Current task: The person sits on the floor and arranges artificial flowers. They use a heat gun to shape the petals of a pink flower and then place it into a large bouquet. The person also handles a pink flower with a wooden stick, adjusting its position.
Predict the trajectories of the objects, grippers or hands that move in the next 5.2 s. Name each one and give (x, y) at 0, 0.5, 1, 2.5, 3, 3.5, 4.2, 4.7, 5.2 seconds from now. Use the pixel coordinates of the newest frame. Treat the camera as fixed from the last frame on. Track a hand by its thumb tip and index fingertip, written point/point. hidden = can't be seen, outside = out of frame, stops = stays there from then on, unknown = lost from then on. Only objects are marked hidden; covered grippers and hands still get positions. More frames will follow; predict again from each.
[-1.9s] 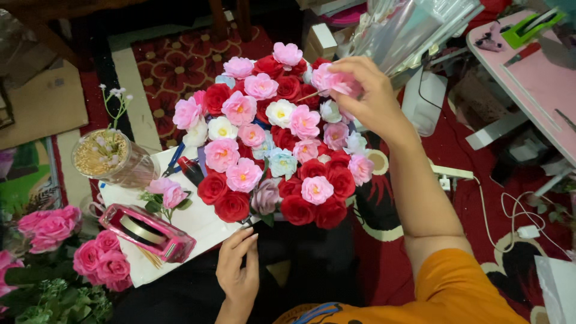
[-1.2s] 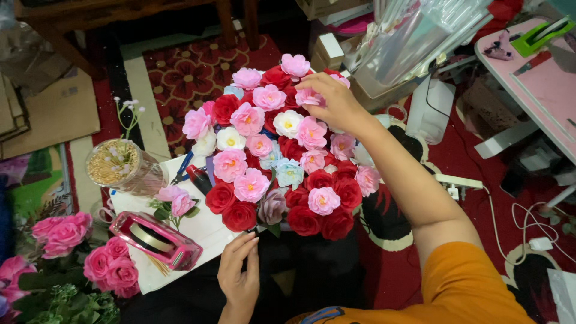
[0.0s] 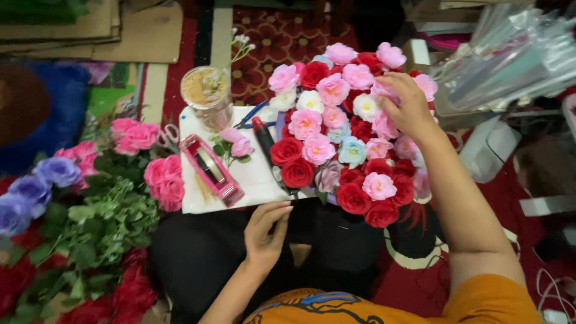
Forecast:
pink artificial flower on a stick: (383, 90) (389, 91) (395, 101) stops
pink artificial flower: (241, 146) (241, 146) (241, 146) (241, 146) (236, 150) (235, 144) (233, 126) (207, 141) (210, 157)
left hand: (286, 213)/(291, 208) (284, 216)/(289, 212) (283, 216)/(288, 212) (186, 223)/(190, 217) (189, 229)/(192, 223) (196, 226)/(199, 220) (204, 171)/(204, 163) (226, 161)/(222, 153) (234, 178)/(232, 163)
right hand: (381, 97)/(377, 80) (387, 100)/(382, 84) (389, 119)/(398, 79) (240, 174)/(238, 166) (241, 153)/(235, 145) (237, 154)/(232, 135) (231, 132)/(220, 104) (247, 139)/(248, 128) (236, 188)/(235, 174)

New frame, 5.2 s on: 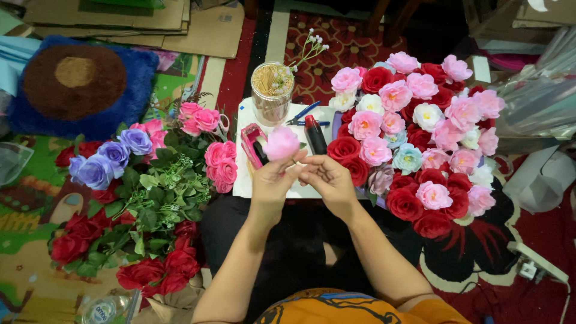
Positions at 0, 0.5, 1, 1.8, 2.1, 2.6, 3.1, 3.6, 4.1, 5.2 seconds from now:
pink artificial flower: (282, 143) (294, 169) (304, 185) (321, 160) (325, 161) (330, 161) (320, 144) (292, 138) (292, 139) (291, 144)
thin wooden stick: hidden hidden hidden hidden hidden (252, 177) (272, 172) (287, 179) (284, 180) (282, 185)
left hand: (305, 164)/(304, 150) (314, 182)/(303, 168) (331, 199)/(292, 151) (255, 176)/(248, 178) (253, 174)/(248, 178) (251, 172)/(252, 171) (273, 177)/(271, 166) (287, 183)/(286, 174) (286, 179)/(286, 174) (286, 183)/(286, 179)
right hand: (301, 175)/(301, 162) (305, 179)/(305, 180) (303, 188)/(307, 189) (315, 189)/(315, 183) (319, 191)/(319, 185) (320, 188)/(320, 185) (303, 166)/(303, 164) (287, 166)/(288, 164) (285, 170)/(283, 162) (286, 168)/(284, 161)

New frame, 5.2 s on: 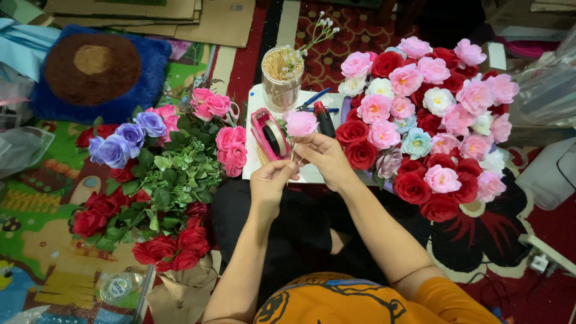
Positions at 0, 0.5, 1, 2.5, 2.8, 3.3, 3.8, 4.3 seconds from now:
pink artificial flower: (301, 124) (299, 122) (299, 116) (294, 129) (281, 144) (266, 136) stops
thin wooden stick: (292, 165) (293, 171) (294, 168) (294, 177) (287, 181) (280, 171) stops
left hand: (295, 163)/(295, 159) (297, 167)/(298, 164) (294, 164)/(295, 158) (293, 172)/(296, 170) (287, 177)/(286, 174) (279, 168)/(280, 164) stops
right hand: (296, 147)/(294, 141) (294, 149)/(296, 145) (295, 144)/(297, 139) (291, 166)/(290, 155) (287, 172)/(287, 155) (287, 153)/(290, 154) (282, 153)/(287, 156) (283, 146)/(288, 150)

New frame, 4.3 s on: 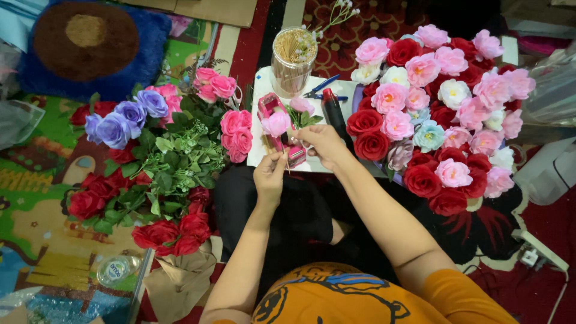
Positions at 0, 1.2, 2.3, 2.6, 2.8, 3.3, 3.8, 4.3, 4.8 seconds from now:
pink artificial flower: (276, 123) (277, 120) (284, 109) (288, 110) (293, 109) (305, 110) (315, 114) (309, 111) (313, 114)
thin wooden stick: (287, 160) (286, 157) (293, 162) (295, 163) (296, 162) (301, 156) stops
left hand: (285, 156)/(286, 154) (286, 154)/(288, 155) (295, 154)/(293, 149) (297, 154)/(295, 151) (298, 156)/(297, 151) (301, 155)/(301, 153) (304, 156)/(306, 157) stops
right hand: (291, 133)/(296, 138) (302, 155)/(304, 156) (305, 161)/(308, 159) (302, 158)/(306, 157) (296, 156)/(301, 153) (296, 151)/(298, 149) (301, 155)/(297, 147) (303, 153)/(306, 145) (304, 154)/(311, 149)

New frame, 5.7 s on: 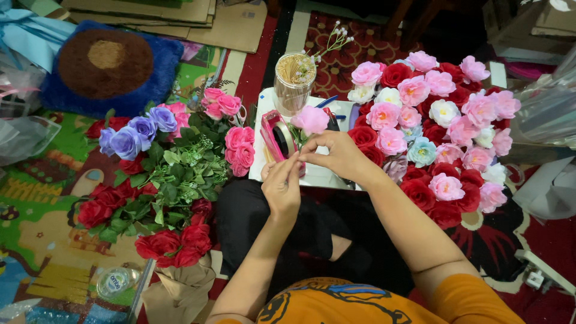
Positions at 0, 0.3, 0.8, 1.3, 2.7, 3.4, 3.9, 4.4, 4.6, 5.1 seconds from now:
pink artificial flower: (311, 120) (307, 121) (310, 123) (308, 128) (291, 121) (312, 130) (310, 126) (329, 121) (335, 130) (335, 132)
thin wooden stick: (298, 162) (298, 163) (303, 164) (302, 176) (301, 170) (302, 166) (298, 163) (304, 157) (305, 158) (309, 162)
right hand: (299, 161)/(299, 156) (301, 161)/(300, 155) (303, 153)/(305, 152) (303, 162)/(301, 158) (306, 151)/(300, 142) (305, 156)/(305, 152) (300, 161)/(302, 154) (305, 153)/(306, 151) (306, 158)/(309, 155) (309, 157)/(313, 159)

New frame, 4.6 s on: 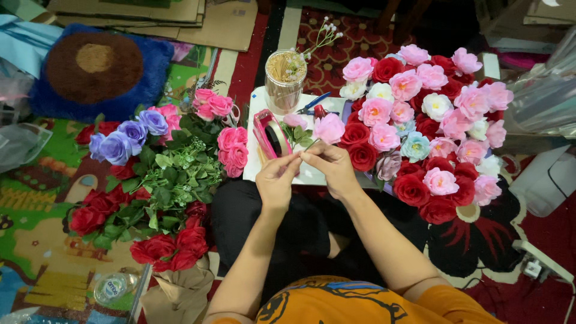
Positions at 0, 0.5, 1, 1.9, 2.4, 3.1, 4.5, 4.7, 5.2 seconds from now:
pink artificial flower: (328, 129) (328, 130) (312, 128) (327, 141) (316, 139) (338, 151) (280, 136) stops
thin wooden stick: (299, 157) (303, 162) (296, 164) (303, 176) (307, 175) hidden (277, 167) stops
left hand: (300, 161)/(293, 152) (305, 165)/(299, 160) (302, 166)/(299, 162) (311, 176)/(311, 175) (313, 177)/(314, 180) (318, 184)/(321, 180) (275, 163)/(276, 160) stops
right hand: (300, 157)/(303, 155) (303, 157)/(307, 159) (299, 158)/(306, 161) (308, 168)/(314, 174) (306, 168)/(312, 171) (316, 179)/(324, 180) (280, 153)/(287, 157) (284, 147)/(289, 149) (293, 168)/(298, 173)

